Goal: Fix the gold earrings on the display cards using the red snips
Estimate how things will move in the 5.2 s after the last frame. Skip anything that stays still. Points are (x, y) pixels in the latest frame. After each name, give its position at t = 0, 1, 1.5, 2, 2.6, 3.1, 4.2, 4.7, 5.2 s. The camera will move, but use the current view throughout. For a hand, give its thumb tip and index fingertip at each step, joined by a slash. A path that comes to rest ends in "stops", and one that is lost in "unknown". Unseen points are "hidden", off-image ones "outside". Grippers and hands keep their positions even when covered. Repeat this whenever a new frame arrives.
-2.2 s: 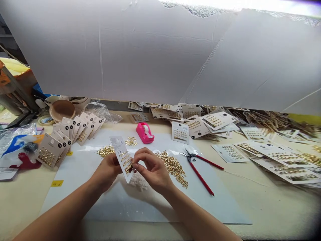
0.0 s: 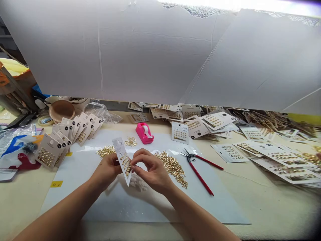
white display card with gold earrings: (123, 161) (108, 128) (115, 132) (119, 135) (114, 137) (121, 142) (135, 150) (124, 162) (117, 166)
left hand: (136, 168)/(135, 164) (111, 143)/(107, 143) (112, 144)/(105, 138) (114, 147)/(111, 144) (116, 149)/(112, 145) (124, 154)/(120, 149) (128, 159)/(129, 154) (129, 160)/(128, 158) (121, 157)/(128, 158)
right hand: (131, 166)/(130, 167) (128, 164)/(123, 164) (132, 145)/(131, 146) (134, 146)/(133, 147) (142, 144)/(139, 142) (128, 155)/(129, 158) (130, 164)/(126, 161) (128, 161)/(130, 162) (131, 160)/(131, 162)

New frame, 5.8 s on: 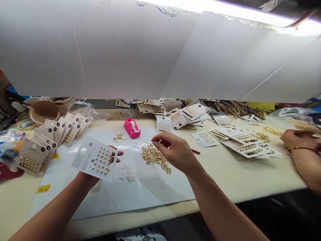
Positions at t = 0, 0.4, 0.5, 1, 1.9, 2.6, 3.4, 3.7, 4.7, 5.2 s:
white display card with gold earrings: (95, 159) (96, 157) (95, 156) (96, 156) (96, 156) (98, 154) (99, 155) (99, 156) (101, 163) (101, 163)
red-handled snips: (193, 151) (193, 151) (179, 153) (190, 153) (182, 160) (198, 187) (194, 186) (194, 188) (154, 175) (134, 168)
left hand: (102, 150)/(113, 149) (101, 148)/(111, 148) (100, 147)/(110, 147) (101, 147)/(110, 148) (98, 144)/(112, 147) (100, 144)/(113, 146) (99, 145)/(113, 144) (98, 145)/(114, 144) (105, 153)/(116, 151) (109, 158)/(117, 160)
right hand: (152, 144)/(151, 145) (166, 149)/(166, 147) (171, 151)/(175, 145) (187, 157)/(182, 150) (175, 167)/(178, 160) (193, 195)/(192, 183) (192, 195)/(190, 183) (193, 198)/(189, 183) (150, 184)/(150, 167) (132, 176)/(133, 160)

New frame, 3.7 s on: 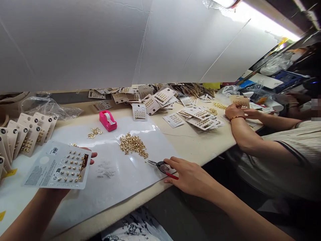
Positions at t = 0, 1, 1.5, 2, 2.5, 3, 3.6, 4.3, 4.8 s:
white display card with gold earrings: (59, 165) (67, 172) (68, 171) (67, 173) (66, 168) (57, 166) (40, 162) (46, 164) (55, 167)
red-handled snips: (166, 169) (124, 172) (102, 171) (100, 169) (110, 159) (154, 135) (153, 141) stops
left hand: (55, 154)/(82, 146) (70, 160)/(85, 153) (78, 163)/(87, 163) (62, 162)/(82, 156) (69, 157)/(82, 156) (60, 152)/(71, 152) (49, 149)/(56, 151) (48, 147)/(55, 154) (60, 149)/(64, 155)
right hand: (166, 177)/(163, 164) (126, 177)/(125, 160) (108, 175)/(108, 158) (107, 174)/(105, 158) (114, 165)/(112, 146) (150, 137)/(155, 133) (108, 156)/(105, 159) (106, 155)/(105, 157) (107, 152)/(102, 154)

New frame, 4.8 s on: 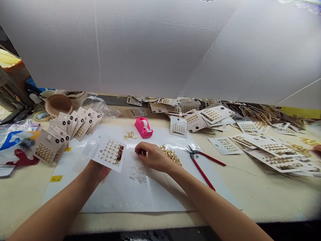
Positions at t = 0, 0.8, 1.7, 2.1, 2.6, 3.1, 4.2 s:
white display card with gold earrings: (104, 153) (107, 154) (113, 158) (115, 159) stops
left hand: (109, 139)/(112, 145) (115, 143)/(114, 147) (118, 148)/(120, 152) (120, 149)/(126, 153) (121, 151)/(128, 155) (123, 151)/(129, 155) (122, 152)/(126, 157)
right hand: (142, 155)/(137, 155) (142, 155)/(137, 153) (140, 151)/(139, 150) (137, 151)/(139, 149) (130, 152)/(135, 151) (130, 153)/(135, 152) (132, 155)/(131, 151)

